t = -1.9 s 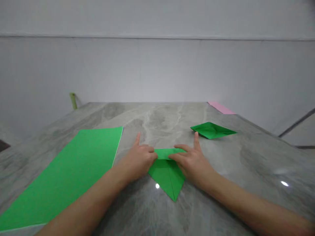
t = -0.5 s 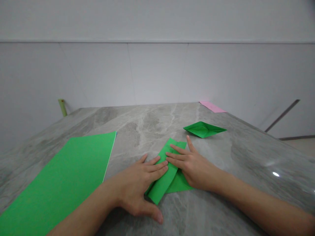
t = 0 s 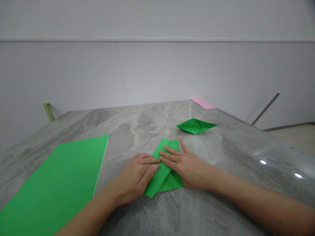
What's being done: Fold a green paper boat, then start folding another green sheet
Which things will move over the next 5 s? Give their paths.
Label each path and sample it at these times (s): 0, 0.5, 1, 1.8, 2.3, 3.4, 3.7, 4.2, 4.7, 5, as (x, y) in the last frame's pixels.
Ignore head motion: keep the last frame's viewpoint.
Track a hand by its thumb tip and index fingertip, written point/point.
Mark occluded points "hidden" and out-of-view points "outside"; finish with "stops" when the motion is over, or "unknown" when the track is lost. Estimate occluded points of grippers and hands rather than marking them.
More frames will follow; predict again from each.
partly folded green paper sheet: (164, 168) (166, 169) (167, 174) (167, 172) (168, 173) (168, 173) (168, 180) (167, 179) (168, 185) (169, 186)
left hand: (158, 168)/(167, 166) (159, 170)/(166, 162) (166, 180)/(170, 159) (165, 187)/(172, 170) (163, 190)/(173, 175) (165, 223)/(177, 215) (166, 207)/(171, 210) (166, 211)/(169, 206) (163, 219)/(167, 219) (162, 222)/(167, 223)
right hand: (173, 172)/(158, 160) (179, 148)/(170, 135) (171, 156)/(166, 138) (169, 156)/(164, 143) (170, 156)/(164, 143) (165, 163)/(163, 139) (164, 168)/(167, 135) (161, 164)/(168, 130) (161, 170)/(167, 132) (161, 165)/(171, 130)

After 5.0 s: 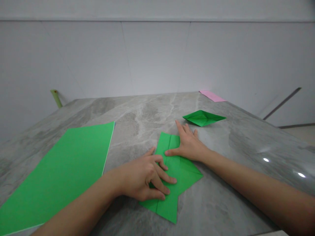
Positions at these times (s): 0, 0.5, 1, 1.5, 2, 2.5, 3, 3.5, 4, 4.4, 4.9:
partly folded green paper sheet: (172, 172) (172, 174) (171, 173) (172, 174) (170, 180) (169, 182) (168, 188) (171, 188) (178, 187) stops
left hand: (164, 202)/(169, 203) (164, 202)/(169, 204) (166, 203)/(176, 161) (164, 200)/(174, 157) (168, 182)/(171, 159) (167, 157)/(170, 156) (163, 155)/(167, 146) (162, 158)/(167, 149) (164, 163)/(165, 163) (166, 177)/(169, 177) (169, 190)/(165, 193)
right hand: (165, 154)/(177, 121) (165, 144)/(177, 120) (169, 137)/(179, 121) (176, 130)/(180, 121) (170, 146)/(174, 129) (168, 148)/(172, 129) (166, 154)/(170, 132) (166, 153)/(171, 130) (166, 151)/(171, 130) (166, 152)/(171, 131) (164, 155)/(170, 130)

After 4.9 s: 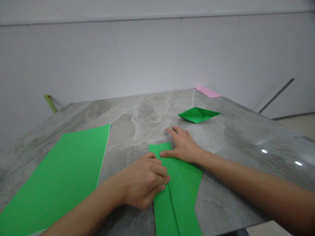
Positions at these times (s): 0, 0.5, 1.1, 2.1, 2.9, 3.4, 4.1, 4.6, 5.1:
partly folded green paper sheet: (175, 184) (172, 178) (164, 171) (163, 168) (158, 165) (162, 174) (167, 189) stops
left hand: (165, 189)/(162, 192) (162, 184)/(158, 187) (160, 186)/(151, 191) (165, 222)/(151, 225) (158, 163)/(154, 169) (160, 179)/(159, 180) (163, 217)/(172, 201) (162, 219)/(171, 204) (163, 207)/(170, 198)
right hand: (160, 155)/(166, 129) (161, 148)/(165, 127) (158, 152)/(161, 130) (159, 151)/(162, 131) (160, 149)/(161, 130) (160, 166)/(162, 129) (161, 178)/(162, 130) (163, 159)/(171, 124) (167, 134)/(173, 116)

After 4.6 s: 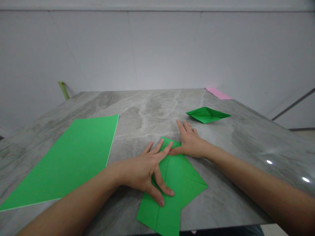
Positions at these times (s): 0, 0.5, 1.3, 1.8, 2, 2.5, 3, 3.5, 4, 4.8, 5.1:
partly folded green paper sheet: (172, 182) (171, 180) (165, 164) (165, 162) (165, 163) (166, 163) (167, 161) (170, 157) (166, 149) (167, 135) (173, 141)
left hand: (164, 206)/(174, 194) (166, 195)/(173, 189) (160, 139)/(163, 132) (158, 157)/(166, 148) (156, 173)/(167, 161) (147, 204)/(171, 192) (161, 133)/(164, 120) (172, 158)/(170, 145) (186, 168)/(171, 133) (168, 131)/(168, 127) (144, 117)/(159, 120)
right hand: (168, 153)/(178, 120) (174, 130)/(181, 113) (167, 150)/(165, 139) (166, 149)/(165, 137) (166, 149)/(165, 137) (166, 149)/(165, 137) (168, 149)/(173, 139) (175, 142)/(186, 144) (177, 131)/(173, 140) (179, 131)/(180, 136) (182, 130)/(180, 132)

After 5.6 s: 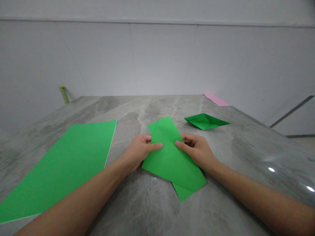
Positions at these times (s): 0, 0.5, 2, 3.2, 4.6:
partly folded green paper sheet: (171, 158) (169, 156) (170, 168) (160, 169) (158, 170)
left hand: (168, 146)/(164, 146) (164, 142)/(162, 142) (167, 164)/(167, 149) (164, 146)/(165, 138) (164, 152)/(170, 142)
right hand: (174, 144)/(175, 146) (172, 149)/(170, 142) (173, 149)/(169, 136) (173, 166)/(163, 160) (167, 165)/(160, 148)

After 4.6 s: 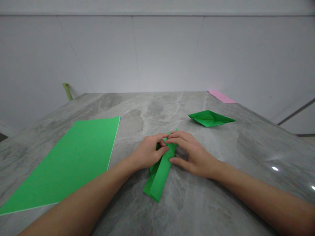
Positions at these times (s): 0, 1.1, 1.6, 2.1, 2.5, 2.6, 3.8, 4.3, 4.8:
partly folded green paper sheet: (161, 166) (161, 166) (166, 159) stops
left hand: (168, 148)/(174, 139) (166, 165)/(163, 165) (172, 164)/(159, 167) (170, 167)/(159, 166) (159, 192)/(156, 166) (162, 187)/(156, 168) (164, 181)/(151, 171) (161, 187)/(151, 173) (159, 188)/(161, 164)
right hand: (171, 161)/(164, 144) (172, 148)/(175, 150) (177, 145)/(180, 147) (174, 149)/(178, 150) stops

